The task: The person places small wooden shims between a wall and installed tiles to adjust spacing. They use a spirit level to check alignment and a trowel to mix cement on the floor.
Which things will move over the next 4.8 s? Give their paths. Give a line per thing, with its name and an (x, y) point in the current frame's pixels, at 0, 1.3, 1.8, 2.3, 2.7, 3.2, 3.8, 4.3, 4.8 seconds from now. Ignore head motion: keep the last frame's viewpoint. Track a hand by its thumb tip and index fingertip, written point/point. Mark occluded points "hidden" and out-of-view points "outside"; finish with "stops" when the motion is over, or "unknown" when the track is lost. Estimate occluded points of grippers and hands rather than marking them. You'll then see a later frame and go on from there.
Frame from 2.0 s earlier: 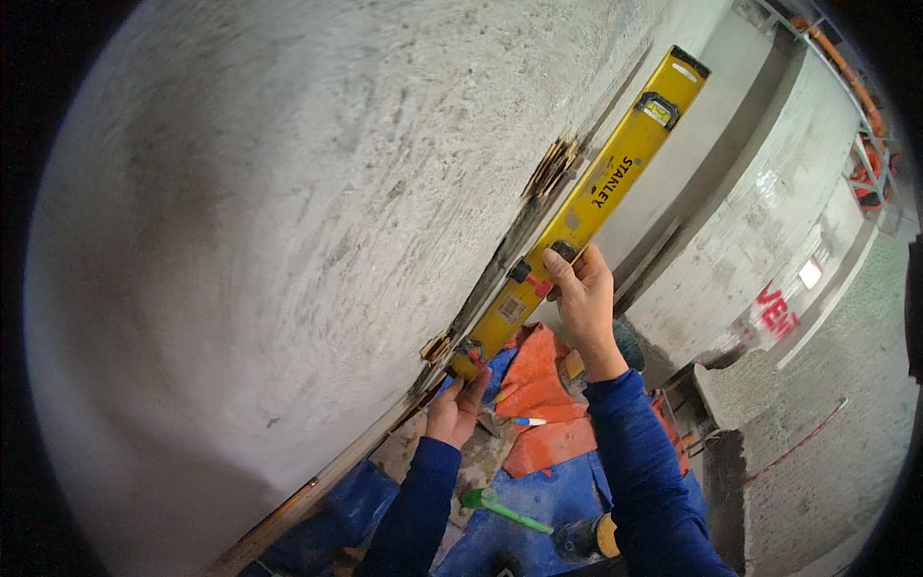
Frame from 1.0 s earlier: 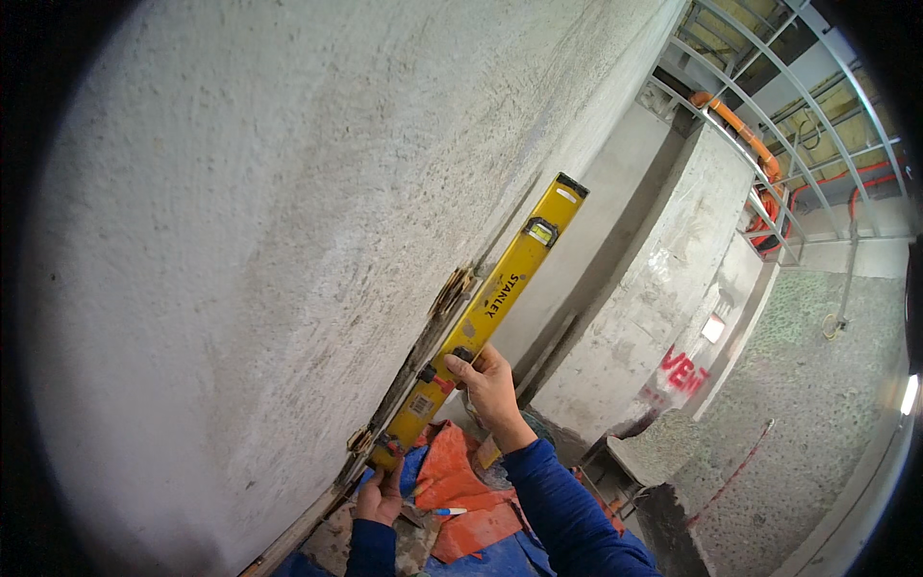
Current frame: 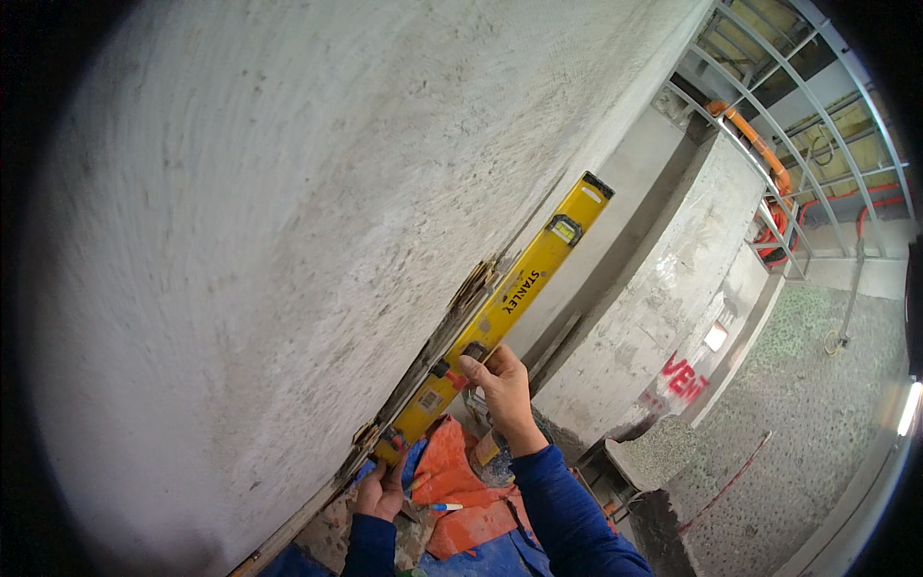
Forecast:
yellow Stanley spirit level: (479, 345) (480, 347) (478, 348) (486, 346) (482, 348) (481, 347) (485, 347) (479, 348) (458, 351)
right hand: (468, 355)/(469, 345) (484, 345)/(481, 338) (478, 348)/(479, 333) (434, 412)/(439, 403) (428, 414)/(432, 404) (429, 415)/(432, 405) (429, 414)/(433, 403) (426, 413)/(430, 406) (411, 427)/(415, 415)

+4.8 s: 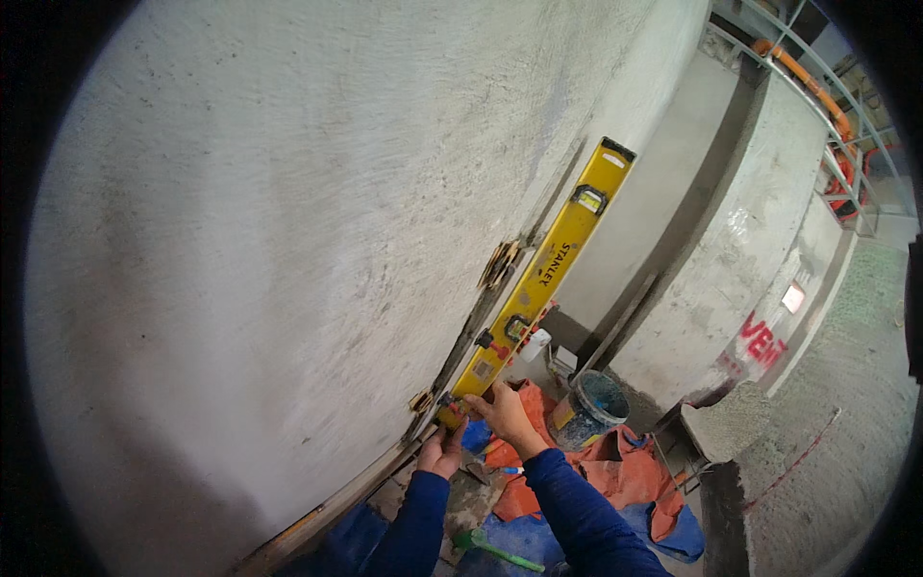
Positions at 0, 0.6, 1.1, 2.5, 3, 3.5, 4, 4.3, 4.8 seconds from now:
yellow Stanley spirit level: (521, 319) (507, 319) (511, 324) (509, 324) (518, 358) (295, 520) outside (278, 569) (299, 563)
left hand: (438, 423)/(446, 414) (202, 561)/(193, 546) (142, 535)/(132, 518) (136, 526)/(129, 518) (121, 522)/(125, 529) (395, 550)/(302, 524) (315, 575)/outside (304, 570)/(262, 569) outside
right hand: (472, 394)/(478, 383) (462, 399)/(471, 385) (464, 402)/(473, 386) (464, 402)/(475, 385) (484, 438)/(492, 422) (342, 559)/(339, 543) (420, 522)/(413, 512) (434, 505)/(431, 499) (424, 516)/(419, 508)

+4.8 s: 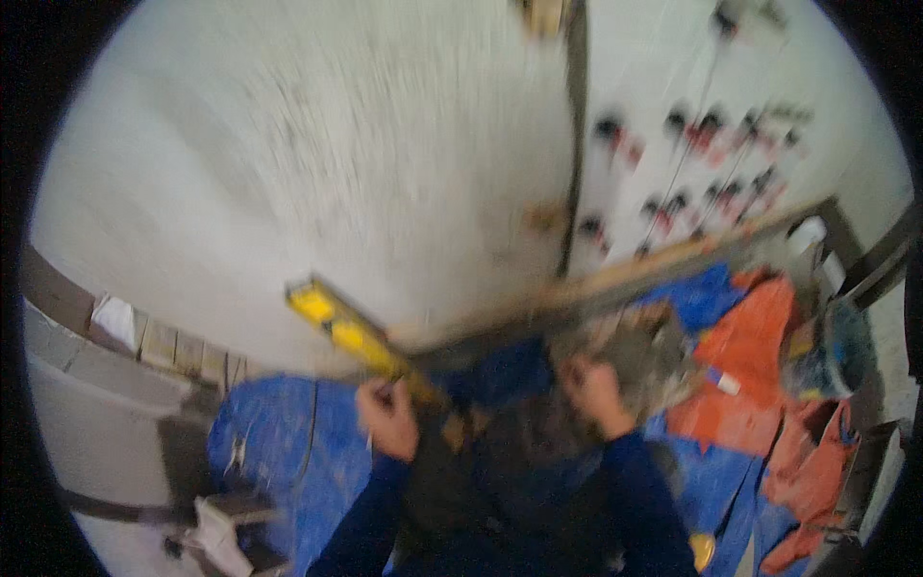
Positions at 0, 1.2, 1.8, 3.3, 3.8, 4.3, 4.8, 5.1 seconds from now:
small dark flat shim: hidden (539, 401) (535, 401) (498, 243) outside outside (571, 7) outside
left hand: (407, 391)/(391, 389) (507, 427)/(504, 431) (530, 411)/(524, 412) (476, 241)/(478, 229) (471, 42)/(462, 43) (490, 0)/outside (506, 22)/outside (505, 14)/outside
right hand: (564, 375)/(566, 363) (543, 402)/(545, 400) (533, 409)/(541, 401) (516, 252)/(527, 223) (532, 67)/(530, 78) (543, 53)/(528, 65) (532, 43)/(526, 56) (527, 35)/(519, 49)

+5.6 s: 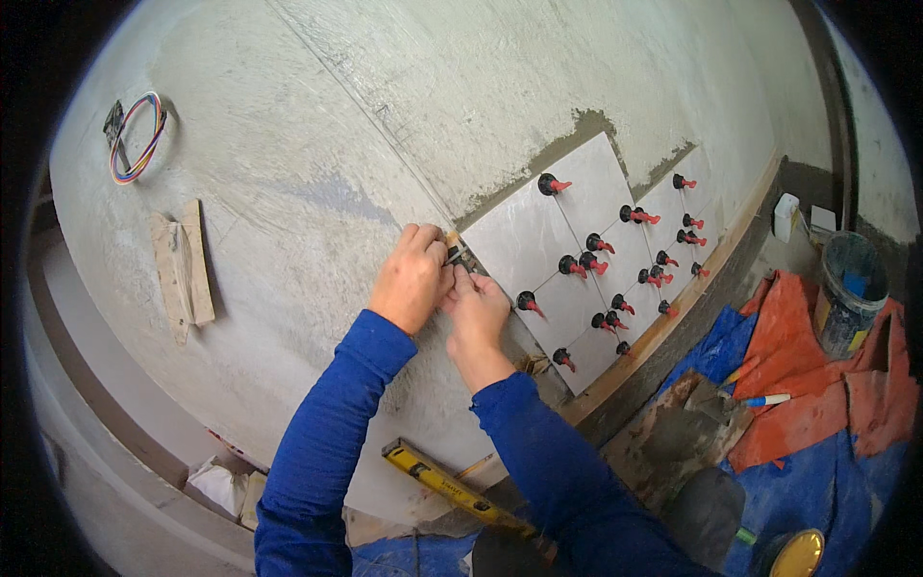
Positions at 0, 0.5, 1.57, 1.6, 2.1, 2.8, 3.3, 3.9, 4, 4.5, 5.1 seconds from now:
yellow Stanley spirit level: (469, 499) (469, 499) (469, 499) (469, 499) (469, 499) (469, 499) (469, 499) (496, 479) (529, 418) (581, 291) (557, 263)
left hand: (445, 269)/(441, 256) (449, 266)/(440, 250) (448, 269)/(440, 261) (448, 270)/(440, 261) (451, 265)/(440, 256) (450, 265)/(443, 247) (378, 355)/(369, 340) (421, 479)/(413, 466) (380, 466)/(374, 451) (329, 445)/(331, 428) (309, 434)/(326, 423)
right hand: (462, 265)/(459, 271) (460, 262)/(457, 268) (459, 266)/(457, 272) (459, 267)/(456, 272) (463, 261)/(459, 265) (462, 260)/(461, 262) (457, 410)/(468, 399) (508, 484)/(513, 460) (541, 449)/(551, 421) (603, 269)/(617, 250) (571, 244)/(583, 228)

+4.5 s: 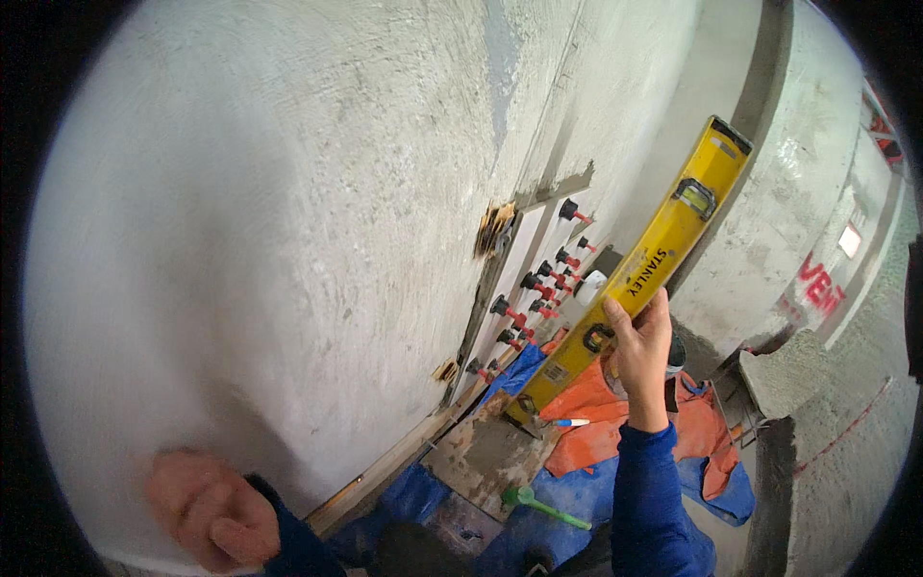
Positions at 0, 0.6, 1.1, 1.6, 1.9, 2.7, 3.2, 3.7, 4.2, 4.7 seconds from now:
yellow Stanley spirit level: (611, 317) (558, 281) (546, 277) (545, 278) (543, 279) (557, 273) stops
left hand: (220, 521)/(204, 479) (217, 527)/(228, 485) (205, 517)/(212, 472) (204, 557)/(204, 508) (421, 454)/(427, 454) (482, 389)/(492, 377) (482, 390)/(492, 379) (482, 391)/(496, 381) stops
right hand: (611, 303)/(627, 293) (555, 265)/(570, 257) (542, 261)/(560, 256) (545, 261)/(557, 262) (544, 258)/(556, 260) (550, 259)/(563, 254) (550, 268)/(569, 250) (549, 271)/(571, 250) (554, 255)/(564, 244) (553, 258)/(563, 244)

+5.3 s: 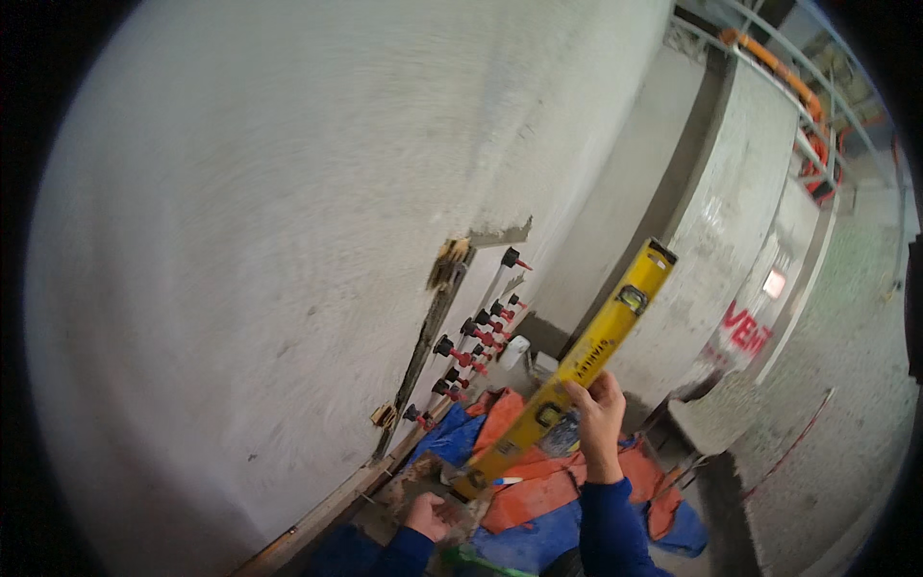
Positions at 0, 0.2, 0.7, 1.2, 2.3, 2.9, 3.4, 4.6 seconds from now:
yellow Stanley spirit level: (560, 397) (553, 443) (402, 522) (465, 431) (466, 344) (466, 345) (472, 337) outside
left hand: (438, 499)/(445, 499) (437, 523)/(424, 511) (436, 547)/(403, 530) (431, 495)/(421, 442) (446, 39)/(434, 8) (466, 60)/(456, 14) (461, 65)/(454, 17) outside
right hand: (572, 383)/(578, 373) (554, 439)/(560, 430) (408, 547)/(404, 526) (484, 445)/(476, 411) (479, 336)/(476, 337) (487, 334)/(480, 342) (494, 321)/(485, 334) outside

